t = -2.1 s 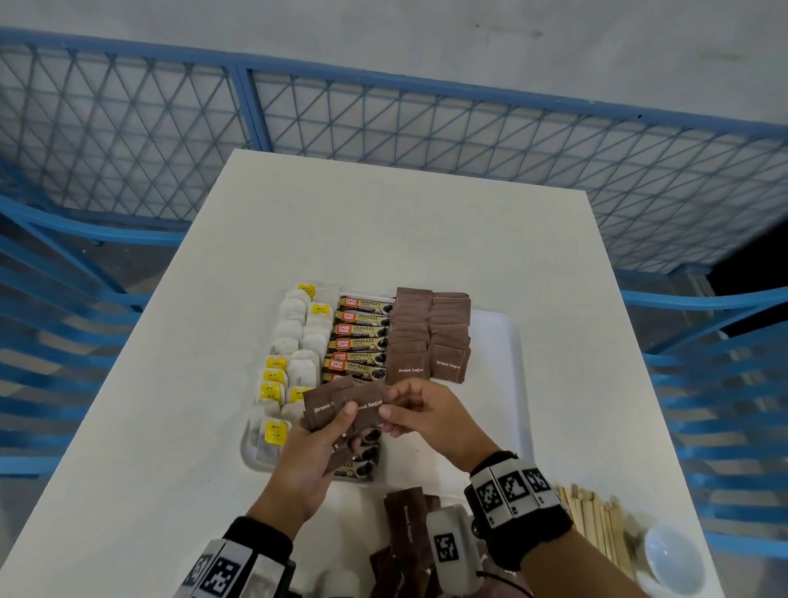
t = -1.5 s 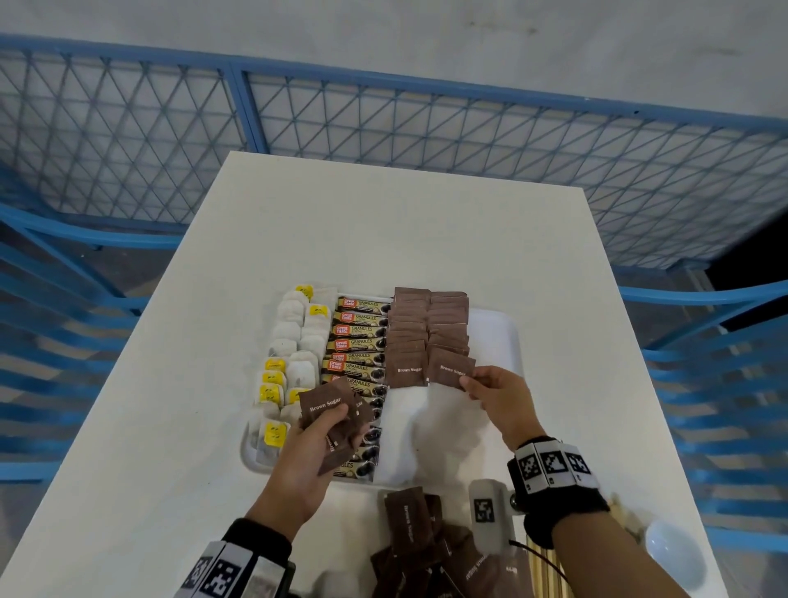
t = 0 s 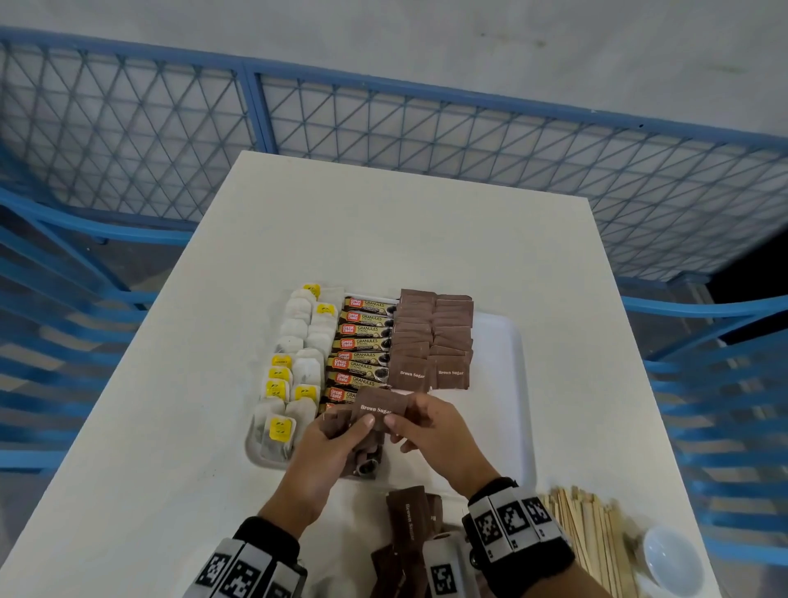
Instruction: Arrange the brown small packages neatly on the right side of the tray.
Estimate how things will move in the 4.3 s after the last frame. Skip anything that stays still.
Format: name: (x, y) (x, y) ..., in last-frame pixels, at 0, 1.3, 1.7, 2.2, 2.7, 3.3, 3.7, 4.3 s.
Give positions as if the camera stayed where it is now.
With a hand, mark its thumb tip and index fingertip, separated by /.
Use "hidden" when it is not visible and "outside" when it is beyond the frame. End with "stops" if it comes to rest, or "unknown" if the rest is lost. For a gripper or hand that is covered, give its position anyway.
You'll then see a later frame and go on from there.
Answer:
small stack of brown sugar packets: (345, 427) (343, 424) (337, 425) (347, 436) (359, 435) (353, 423) (364, 429) (381, 420)
brown sugar packet: (379, 408) (408, 380) stops
brown sugar packet: hidden (367, 416) (365, 420) (409, 399) (451, 386) (452, 379) (452, 379) hidden
brown sugar packet: hidden hidden hidden hidden hidden (381, 422) (399, 420) (446, 388)
left hand: (371, 417)/(373, 408) (360, 424)/(364, 410) (357, 425)/(359, 408) (361, 427)/(371, 415) (366, 436)/(373, 413) (378, 422)/(380, 405) (373, 415)/(385, 405) (381, 418)/(390, 398)
right hand: (388, 417)/(387, 411) (400, 382)/(402, 398) (395, 413)/(395, 409) (425, 409)/(423, 407) (460, 391)/(463, 389) (422, 385)/(424, 383) (412, 418)/(415, 412) (458, 393)/(471, 389)

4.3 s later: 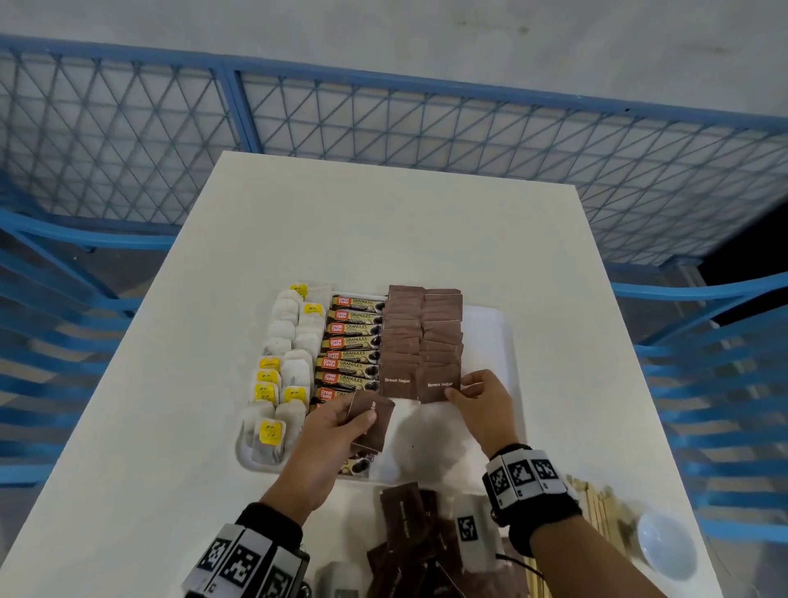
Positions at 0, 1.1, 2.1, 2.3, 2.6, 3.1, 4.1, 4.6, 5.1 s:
small stack of brown sugar packets: (371, 419) (398, 396) stops
thick bunch of brown sugar packets: hidden hidden (387, 528) (384, 533) (403, 558) (358, 546) (304, 534) (272, 563) (312, 565)
handful of brown sugar packets: (404, 512) (404, 512) (408, 506) (421, 502) (462, 511) (446, 526) hidden hidden hidden
left hand: (372, 417)/(380, 396) (373, 486)/(386, 476) (377, 565)/(381, 523) (402, 568)/(388, 517) outside/(387, 531) (369, 570)/(342, 550) (329, 513)/(334, 509) (310, 542)/(311, 535) (328, 521)/(345, 522)
right hand: (449, 388)/(462, 383) (407, 392)/(418, 384) (410, 512)/(426, 505) (425, 505)/(437, 486) (465, 510)/(463, 485) (456, 524)/(438, 493) (360, 561)/(350, 503) outside/(343, 567) (354, 533)/(328, 507)

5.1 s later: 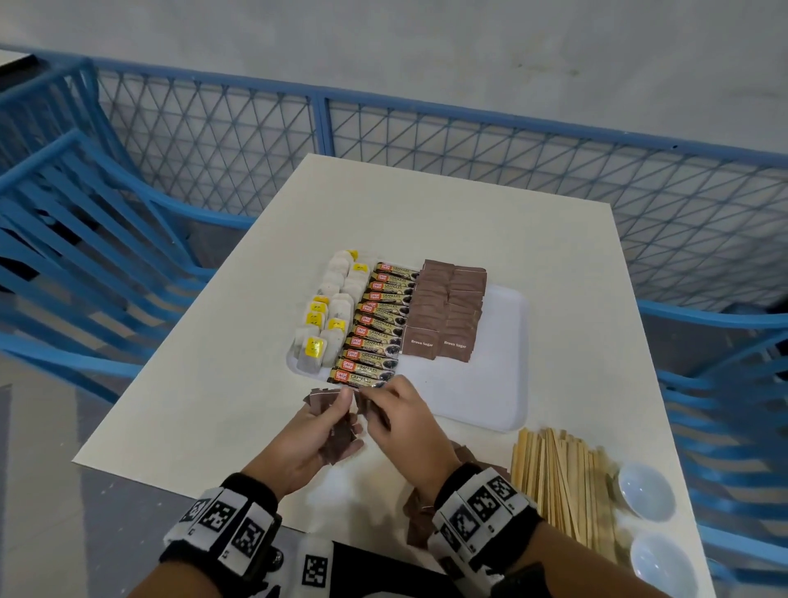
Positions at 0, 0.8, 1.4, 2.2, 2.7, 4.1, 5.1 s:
thick bunch of brown sugar packets: (335, 420) (350, 433) (356, 427) (366, 399) (337, 375) (334, 352) (345, 340)
small bunch of brown sugar packets: hidden (440, 489) (429, 434) hidden hidden hidden hidden
brown sugar packet: hidden hidden hidden (378, 387) (356, 358) (456, 352) (446, 329)
left hand: (352, 385)/(363, 399) (369, 434)/(375, 412) (378, 423)/(383, 409) (379, 409)/(394, 384) (349, 374)/(374, 357) (345, 356)/(353, 335) (361, 339)/(365, 322)
right hand: (369, 407)/(353, 386) (440, 548)/(428, 459) (436, 438)/(425, 421) (371, 412)/(379, 350) (363, 372)/(366, 359) (463, 354)/(482, 344) (390, 350)/(391, 346)

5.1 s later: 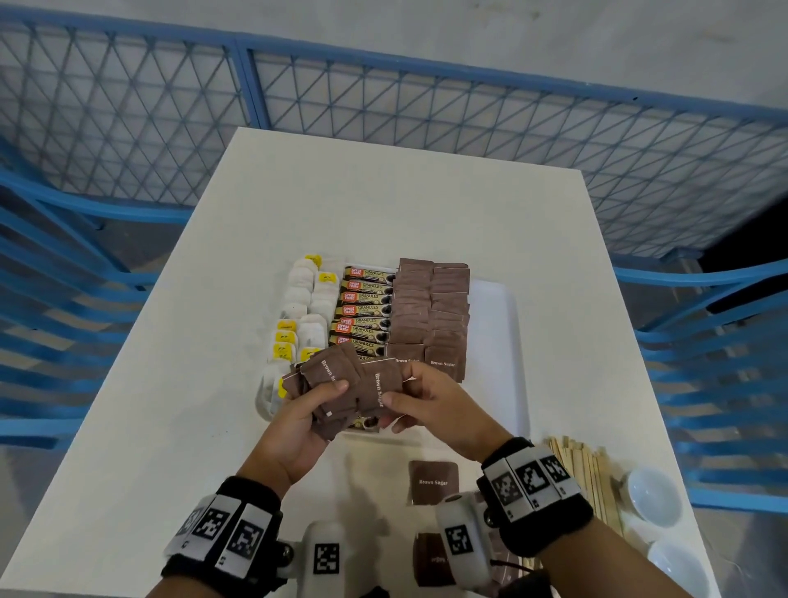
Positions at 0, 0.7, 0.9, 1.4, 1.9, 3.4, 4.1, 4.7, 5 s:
thick bunch of brown sugar packets: (327, 388) (310, 389) (312, 391) (321, 391) (339, 399) (339, 396) (331, 396) (312, 396) (316, 395)
brown sugar packet: (380, 383) (413, 371) (405, 370) (404, 372) hidden (405, 374) hidden hidden hidden
brown sugar packet: hidden hidden hidden hidden (361, 377) (439, 373) (450, 364) hidden hidden
brown sugar packet: hidden hidden hidden hidden hidden hidden (381, 392) (411, 377) (403, 379)
left hand: (346, 382)/(349, 363) (329, 383)/(324, 355) (331, 387)/(325, 359) (341, 386)/(336, 363) (370, 400)/(376, 375) (352, 385)/(357, 369) (359, 390)/(362, 373) (332, 376)/(339, 363) (330, 377)/(338, 362)
right hand: (384, 396)/(383, 387) (423, 367)/(426, 360) (415, 366)/(420, 360) (408, 353)/(416, 348) (362, 386)/(370, 379) (430, 358)/(439, 343) (385, 386)/(379, 379) (414, 383)/(417, 370) (410, 380)/(412, 369)

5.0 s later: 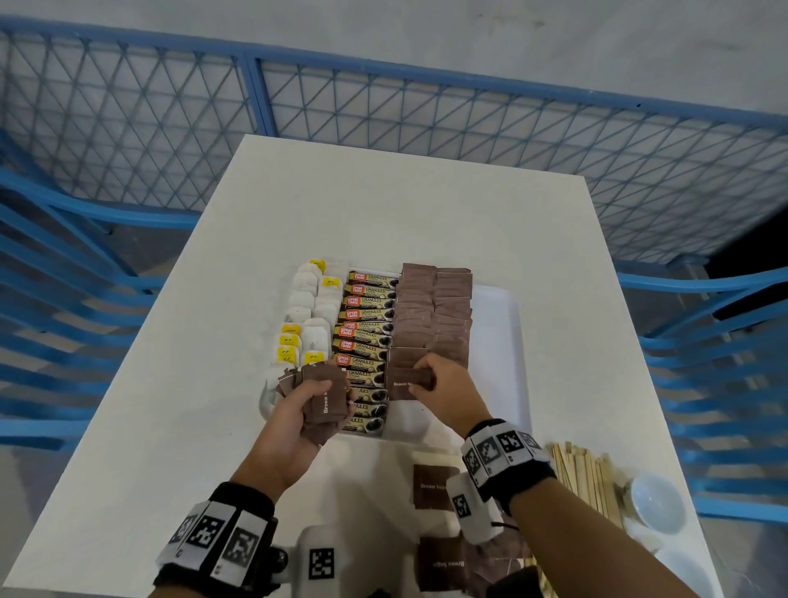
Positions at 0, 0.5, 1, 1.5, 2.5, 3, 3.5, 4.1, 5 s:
thick bunch of brown sugar packets: (319, 398) (335, 400) (327, 398) (329, 404) (335, 406) (340, 411) (342, 414) (334, 416) (353, 409)
brown sugar packet: hidden (350, 396) (381, 377) (426, 374) (443, 374) (451, 380) (451, 380) hidden hidden
brown sugar packet: hidden hidden hidden hidden hidden (374, 389) (389, 402) (457, 385) hidden
left hand: (332, 381)/(341, 365) (355, 389)/(356, 372) (360, 384)/(365, 375) (353, 389)/(359, 382) (358, 393)/(366, 384) (353, 376)/(372, 383) (368, 407)/(369, 389) (349, 397)/(362, 391) (372, 409)/(375, 383)
right hand: (412, 384)/(414, 373) (386, 366)/(394, 361) (380, 388)/(381, 376) (423, 382)/(425, 378) (432, 379)/(447, 360) (376, 401)/(389, 393) (385, 414)/(387, 389) (467, 387)/(473, 369) (407, 383)/(404, 380)

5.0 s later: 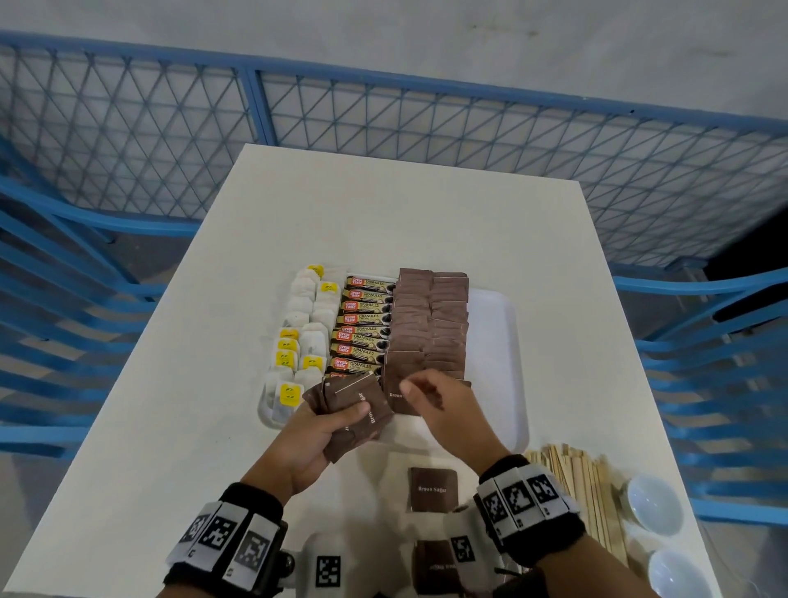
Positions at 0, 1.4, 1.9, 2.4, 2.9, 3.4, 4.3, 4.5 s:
thick bunch of brown sugar packets: (350, 412) (338, 414) (342, 411) (333, 413) (336, 416) (343, 415) (354, 428) (354, 426)
brown sugar packet: (367, 399) (402, 395) (402, 396) (402, 397) (402, 398) (402, 398) hidden hidden
brown sugar packet: hidden hidden (368, 408) (392, 388) (452, 399) (444, 395) hidden hidden
brown sugar packet: hidden hidden hidden (340, 391) (339, 392) (345, 392) (379, 396) (396, 398)
left hand: (368, 411)/(372, 386) (341, 401)/(362, 393) (361, 402)/(366, 380) (356, 399)/(361, 387) (348, 401)/(358, 389) (350, 401)/(366, 390) (374, 406)/(379, 389) (368, 409)/(378, 396)
right hand: (403, 385)/(401, 383) (402, 397)/(414, 380) (381, 382)/(387, 397) (403, 391)/(401, 386) (462, 396)/(462, 390) (455, 389)/(460, 380) (397, 395)/(399, 395) (417, 391)/(412, 393)

